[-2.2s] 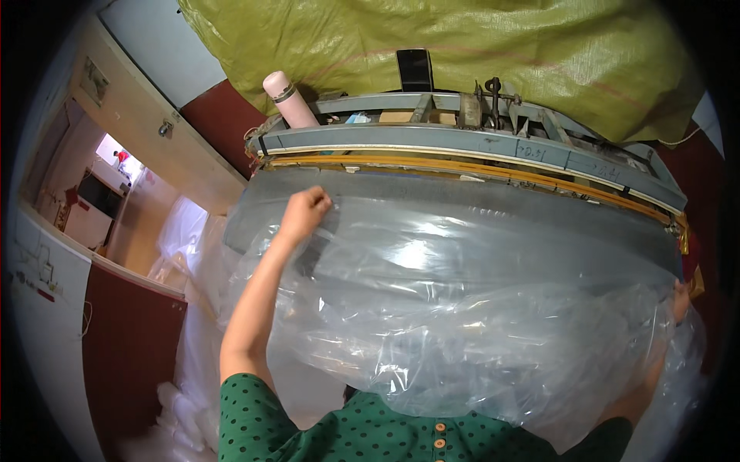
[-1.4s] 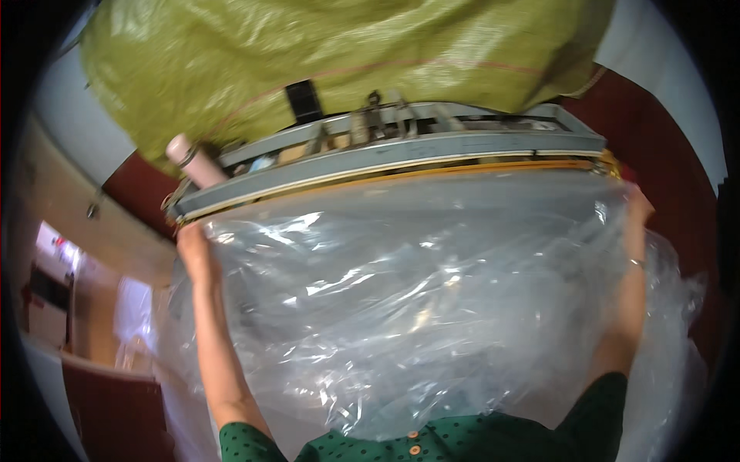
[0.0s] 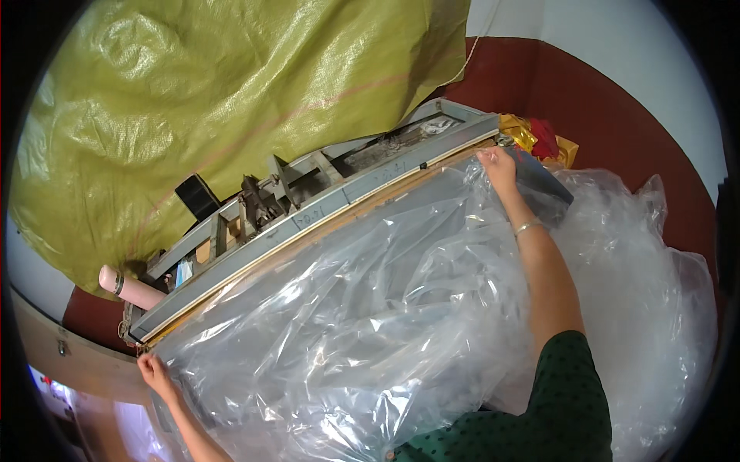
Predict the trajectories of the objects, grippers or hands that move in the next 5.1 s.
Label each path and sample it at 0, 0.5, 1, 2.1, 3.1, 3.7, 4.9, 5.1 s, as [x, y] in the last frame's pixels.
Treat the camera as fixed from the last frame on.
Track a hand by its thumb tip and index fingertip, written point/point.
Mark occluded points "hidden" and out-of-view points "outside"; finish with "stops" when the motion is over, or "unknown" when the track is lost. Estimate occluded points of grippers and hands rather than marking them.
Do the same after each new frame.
clear plastic sheeting: [353, 323] [447, 319] [447, 343] [319, 388] [327, 388] [378, 356] [388, 384] [394, 380]
left hand: [158, 352]/[156, 355] [341, 292]/[333, 248] [385, 336]/[381, 332] [225, 399]/[216, 389] [331, 396]/[314, 368] [242, 409]/[225, 393] outside outside/[277, 456]
right hand: [483, 153]/[486, 156] [344, 333]/[348, 324] [518, 226]/[525, 205] [433, 323]/[410, 316] [304, 312]/[306, 298] [512, 197]/[521, 197] [531, 182]/[539, 186] [533, 181]/[540, 184]

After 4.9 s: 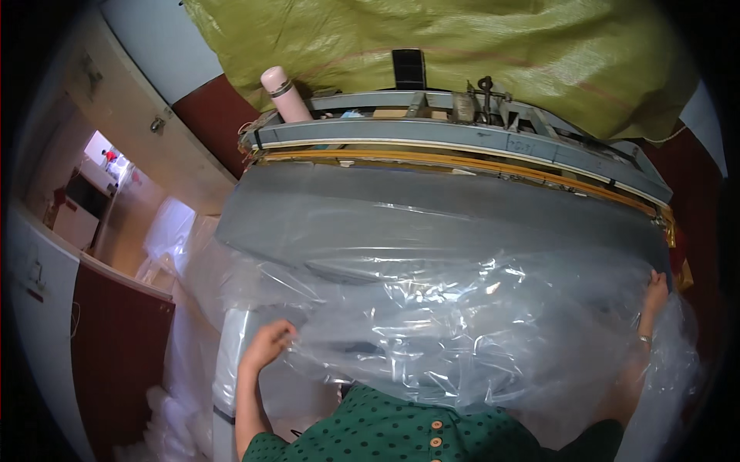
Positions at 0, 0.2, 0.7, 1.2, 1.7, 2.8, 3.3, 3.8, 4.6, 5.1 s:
clear plastic sheeting: [462, 329] [466, 331] [449, 290] [469, 293] [470, 311] [462, 305] [495, 305] [485, 271] [476, 264] [486, 293]
left hand: [284, 339]/[289, 331] [306, 340]/[308, 323] [251, 287]/[261, 274] [346, 244]/[348, 229] [345, 307]/[333, 269] [316, 207]/[312, 206] [299, 195]/[296, 197] [279, 160]/[282, 168] [267, 160]/[266, 158] [347, 186]/[341, 191]
right hand: [655, 268]/[656, 278] [656, 269]/[657, 277] [655, 268]/[657, 276] [656, 270]/[657, 281] [656, 272]/[656, 283] [680, 277]/[678, 281] [672, 263]/[668, 268] [637, 210]/[636, 218] [645, 213]/[646, 213] [657, 332]/[656, 337]

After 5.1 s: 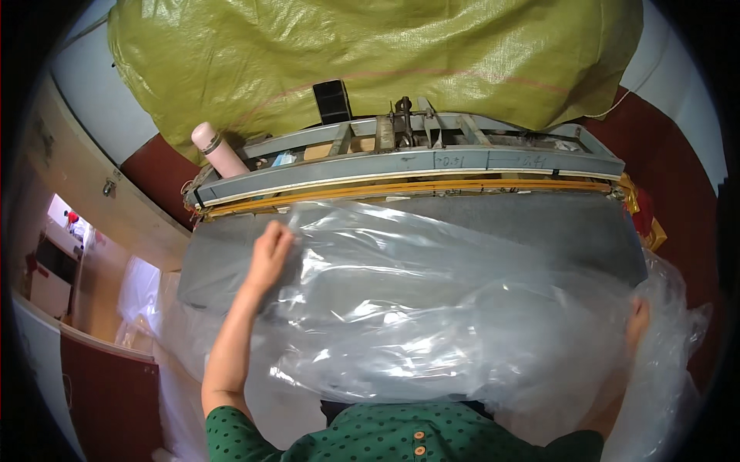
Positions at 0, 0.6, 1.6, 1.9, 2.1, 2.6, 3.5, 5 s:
clear plastic sheeting: [445, 312] [452, 337] [396, 343] [417, 320] [486, 305] [499, 325] [453, 352] [423, 326]
left hand: [288, 234]/[284, 239] [354, 272]/[341, 269] [349, 255]/[338, 246] [293, 323]/[281, 299] [307, 352]/[310, 332] [366, 320]/[365, 313] [358, 370]/[367, 363] [279, 265]/[276, 246]
right hand: [638, 301]/[639, 306] [538, 218]/[534, 198] [356, 243]/[350, 248] [559, 207]/[556, 204] [638, 239]/[635, 238] [640, 248]/[640, 254] [637, 240]/[636, 244] [637, 243]/[639, 239]

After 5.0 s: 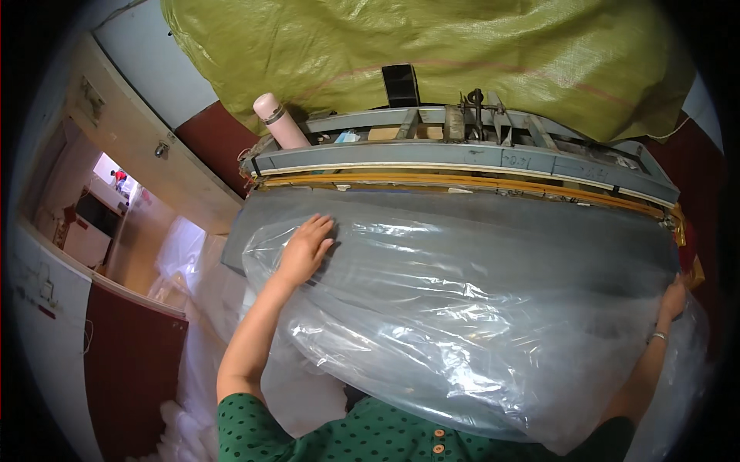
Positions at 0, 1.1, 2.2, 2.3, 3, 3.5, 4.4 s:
clear plastic sheeting: [462, 323] [472, 301] [456, 288] [454, 290] [450, 306] [451, 311] [456, 320]
left hand: [329, 242]/[328, 222] [293, 193]/[294, 198] [299, 188]/[298, 186] [295, 191]/[293, 190] [281, 300]/[273, 283] [281, 304]/[290, 298] [328, 286]/[326, 259]
right hand: [678, 277]/[681, 273] [663, 231]/[662, 235] [655, 192]/[658, 193] [641, 175]/[646, 176] [593, 253]/[598, 259] [617, 264]/[621, 270] [636, 265]/[640, 273]

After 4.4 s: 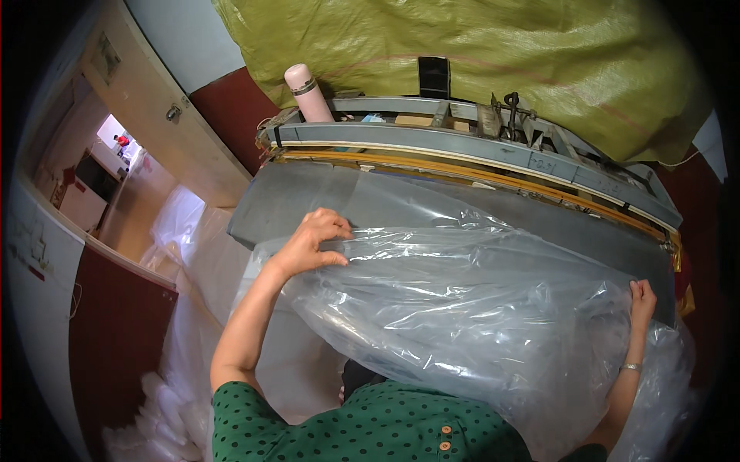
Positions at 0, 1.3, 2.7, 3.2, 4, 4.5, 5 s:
clear plastic sheeting: [468, 312] [474, 306] [470, 280] [468, 296] [440, 326] [502, 313] [516, 319]
left hand: [348, 264]/[348, 237] [383, 183]/[377, 179] [319, 160]/[318, 159] [355, 198]/[352, 200] [425, 245]/[440, 222] [310, 279]/[287, 257] [342, 296]/[348, 273]
right hand: [635, 282]/[638, 290] [647, 314]/[648, 318] [628, 225]/[629, 228] [636, 329]/[634, 336] [446, 210]/[443, 196] [676, 265]/[675, 266] [667, 288]/[666, 296]

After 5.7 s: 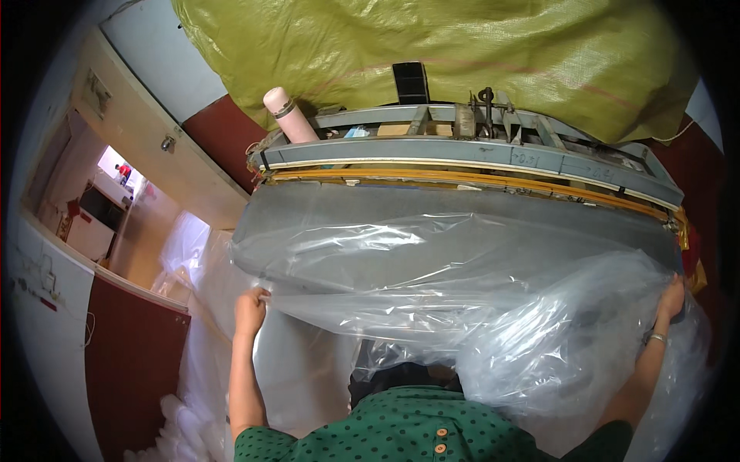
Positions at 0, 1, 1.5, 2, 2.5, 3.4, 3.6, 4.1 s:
clear plastic sheeting: [497, 323] [496, 322] [529, 335] [519, 339] [511, 338] [472, 344] [450, 349] [452, 324]
left hand: [260, 299]/[264, 293] [258, 238]/[254, 234] [465, 385]/[470, 382] [356, 333]/[359, 336] [336, 317]/[347, 310] [249, 314]/[254, 305] [131, 238]/[129, 236] [257, 282]/[260, 256]

